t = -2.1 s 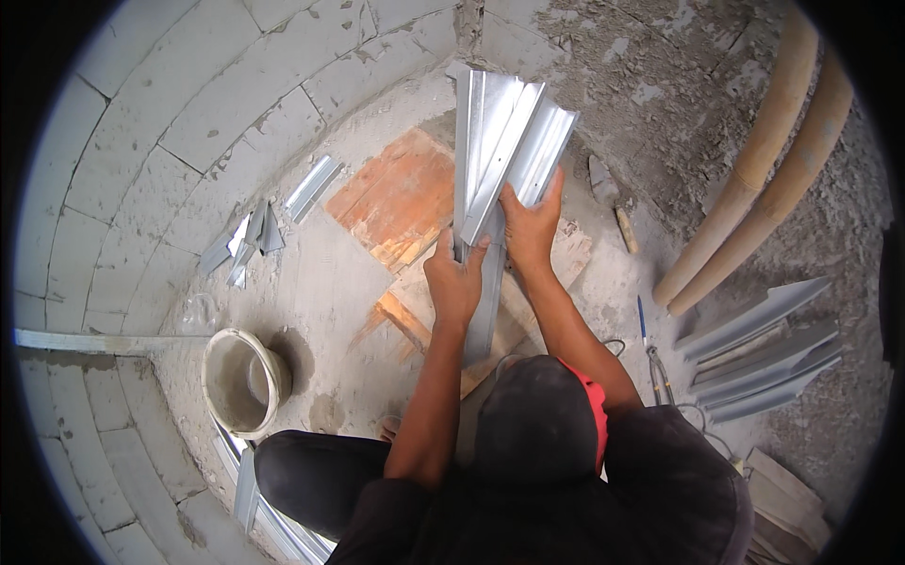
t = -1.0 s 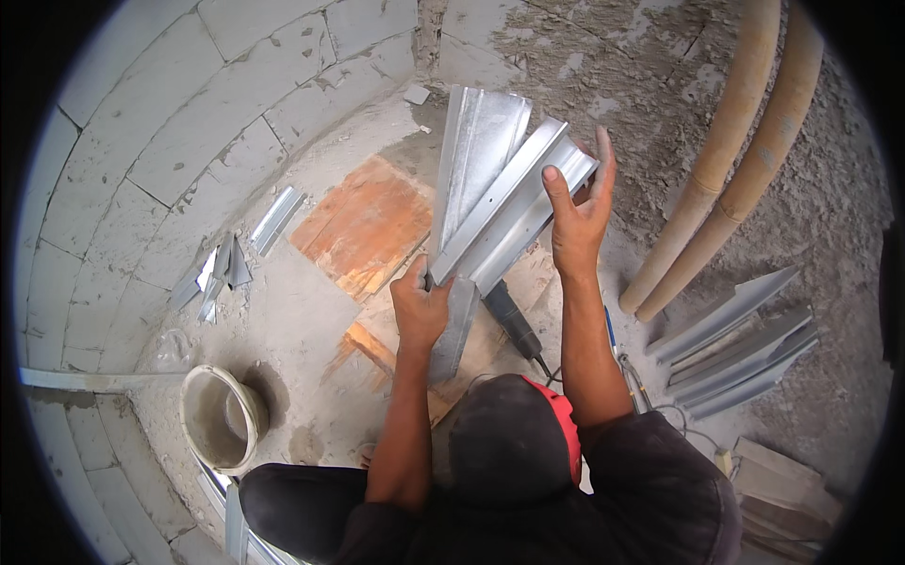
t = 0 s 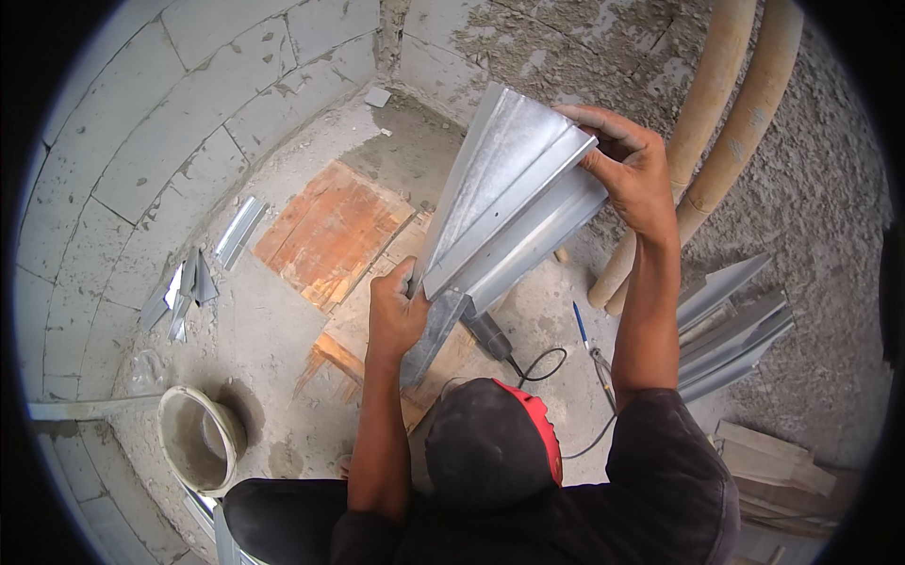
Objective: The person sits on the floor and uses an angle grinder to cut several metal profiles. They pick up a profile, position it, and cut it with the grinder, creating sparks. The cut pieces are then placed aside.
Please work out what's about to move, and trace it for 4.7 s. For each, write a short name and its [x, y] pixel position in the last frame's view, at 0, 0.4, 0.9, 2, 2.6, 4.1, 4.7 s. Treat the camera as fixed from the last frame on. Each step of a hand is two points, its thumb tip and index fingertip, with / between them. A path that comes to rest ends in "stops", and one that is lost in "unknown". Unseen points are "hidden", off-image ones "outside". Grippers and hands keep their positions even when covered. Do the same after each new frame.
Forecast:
long silver metal profile: [464, 233] [463, 234] [460, 249] [345, 309] stops
short silver metal profile: [519, 223] [520, 226] [515, 231] [380, 339] [385, 346] stops
left hand: [436, 271]/[429, 276] [437, 272]/[428, 277] [444, 272]/[432, 268] [343, 295]/[346, 284] [409, 355]/[352, 301] [403, 361]/[353, 301] [400, 359]/[353, 300]
right hand: [571, 150]/[558, 110] [570, 146]/[560, 117] [572, 152]/[565, 118] [422, 356]/[426, 356] [419, 370]/[426, 365] [415, 379]/[417, 367] [413, 379]/[415, 367]

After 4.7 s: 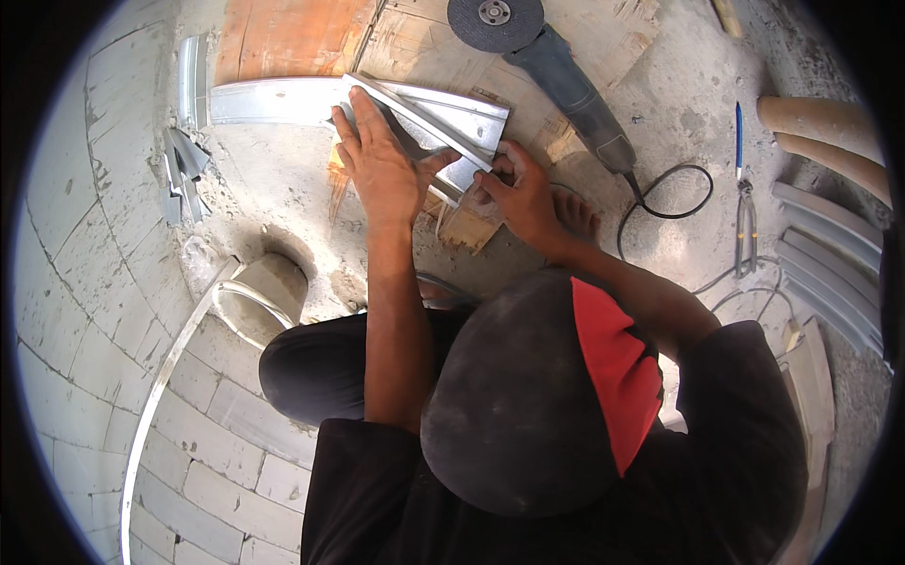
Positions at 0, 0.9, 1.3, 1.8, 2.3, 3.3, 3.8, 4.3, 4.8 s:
blue pen: [738, 138] [738, 138] [738, 138] [738, 138] [738, 138] [738, 138] [738, 130] [750, 120] [394, 88]
right hand: [478, 177]/[481, 156] [477, 185]/[485, 145] [491, 189]/[500, 145] [482, 178]/[486, 152] [480, 176]/[485, 156] [666, 139]/[672, 118] [738, 155]/[752, 148] [739, 150]/[752, 130] [417, 105]/[407, 87]

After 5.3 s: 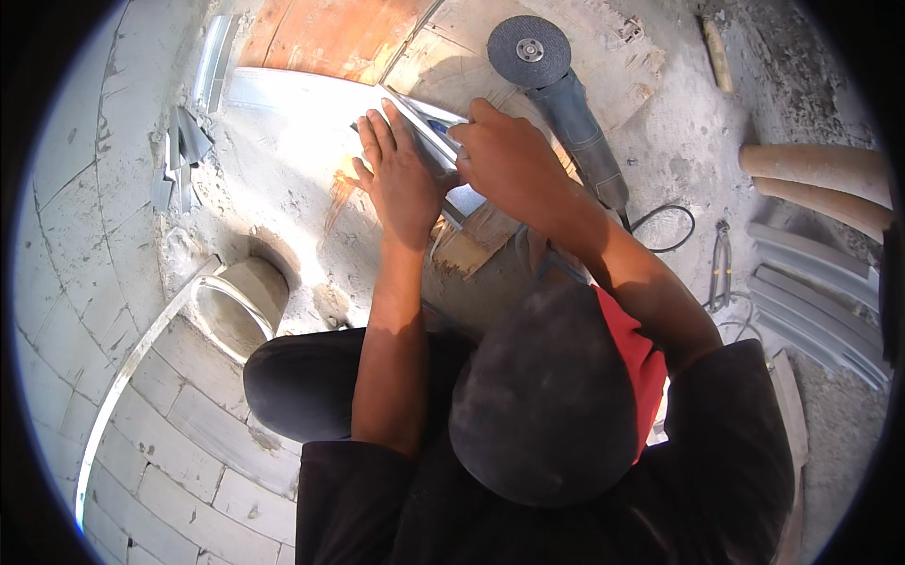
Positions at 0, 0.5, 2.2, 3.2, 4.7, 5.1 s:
long silver metal profile: [362, 107] [375, 112] [371, 105] [371, 105] [428, 68] [448, 69]
short silver metal profile: [430, 164] [436, 166] [362, 237] stops
blue angle grinder: [563, 107] [563, 107] [620, 137] [657, 122] [678, 159] [669, 156]
blue pen: [443, 130] [533, 224] hidden hidden hidden hidden
left hand: [458, 172]/[383, 104] [461, 175]/[385, 101] [631, 265]/[639, 240] [654, 247]/[647, 219] [424, 91]/[420, 30] [422, 88]/[415, 36]
right hand: [463, 158]/[456, 138] [545, 234]/[537, 213] [674, 128]/[604, 116] [703, 128]/[639, 128] [673, 203]/[681, 162] [663, 195]/[674, 156]

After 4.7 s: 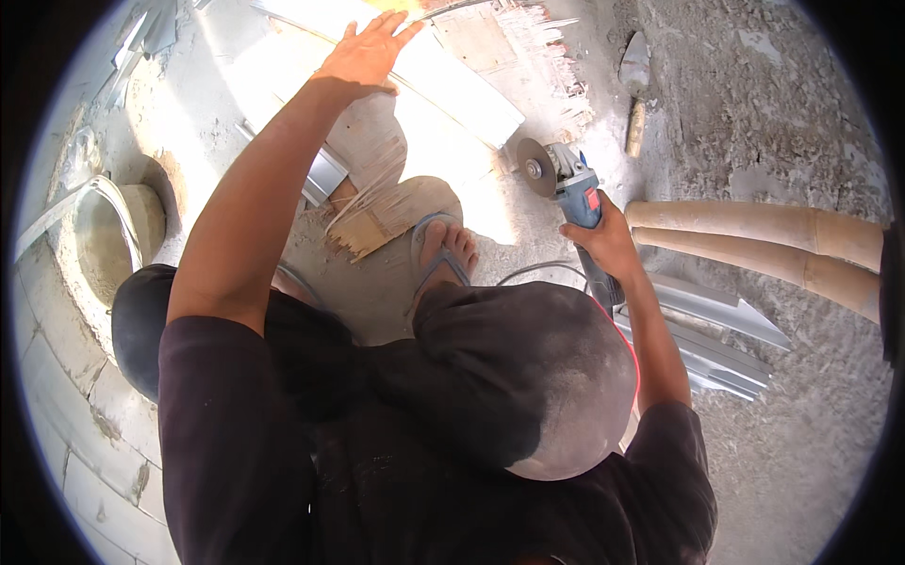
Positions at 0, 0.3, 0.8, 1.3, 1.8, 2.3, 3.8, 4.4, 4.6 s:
long silver metal profile: [403, 59] [413, 69] [418, 78] [418, 77] [419, 77] [423, 79] [416, 84] [432, 83] [422, 85]
blue angle grinder: [577, 198] [569, 194] [568, 192] [570, 191] [567, 180] [569, 180] [564, 159] [581, 175] [572, 170]
left hand: [388, 77]/[419, 26] [381, 77]/[405, 31] [383, 72]/[402, 29] [385, 72]/[405, 28] [387, 71]/[406, 27] [395, 66]/[410, 27] [400, 50]/[407, 25] stops
right hand: [567, 229]/[579, 200] [560, 220]/[574, 195] [558, 221]/[572, 196] [560, 220]/[573, 194] [558, 213]/[568, 186] [559, 209]/[569, 184] [555, 192]/[564, 167] [569, 204]/[578, 180] [566, 200]/[575, 175]

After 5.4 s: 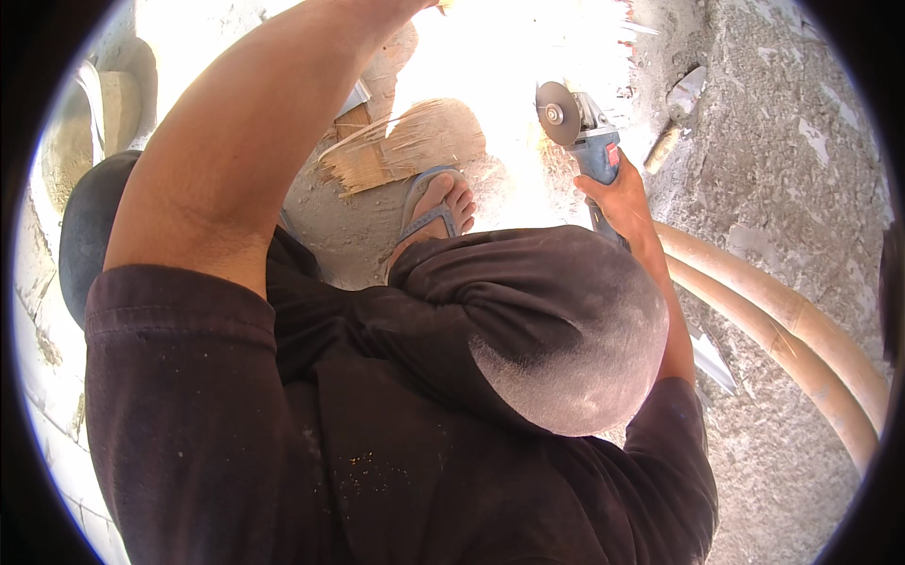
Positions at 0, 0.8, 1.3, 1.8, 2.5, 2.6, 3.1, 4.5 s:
blue angle grinder: [595, 151] [595, 136] [600, 145] [601, 135] [603, 138] [598, 131] [598, 121] [598, 103]
right hand: [580, 179]/[593, 160] [577, 163]/[590, 145] [580, 169]/[593, 150] [580, 158]/[593, 143] [581, 157]/[594, 142] [579, 155]/[593, 139] [579, 144]/[590, 128] [580, 124]/[592, 110]

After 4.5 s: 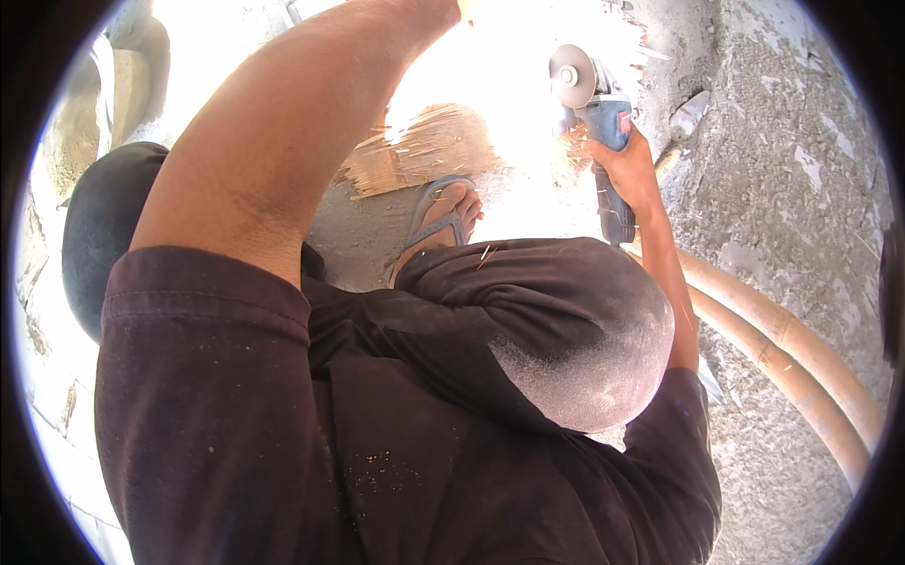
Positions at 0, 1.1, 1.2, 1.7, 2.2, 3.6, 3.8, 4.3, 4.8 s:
long silver metal profile: [486, 28] [481, 26] [487, 24] [471, 18] [484, 16] [474, 12] stops
blue angle grinder: [607, 123] [603, 118] [605, 121] [603, 115] [615, 105] [612, 89] [609, 85] [611, 78] [607, 76]
right hand: [589, 142]/[600, 128] [585, 139]/[599, 124] [586, 140]/[601, 126] [588, 138]/[599, 121] [595, 121]/[604, 102] [594, 109]/[605, 97] [593, 105]/[604, 91] [593, 94]/[603, 82] [592, 92]/[602, 80]

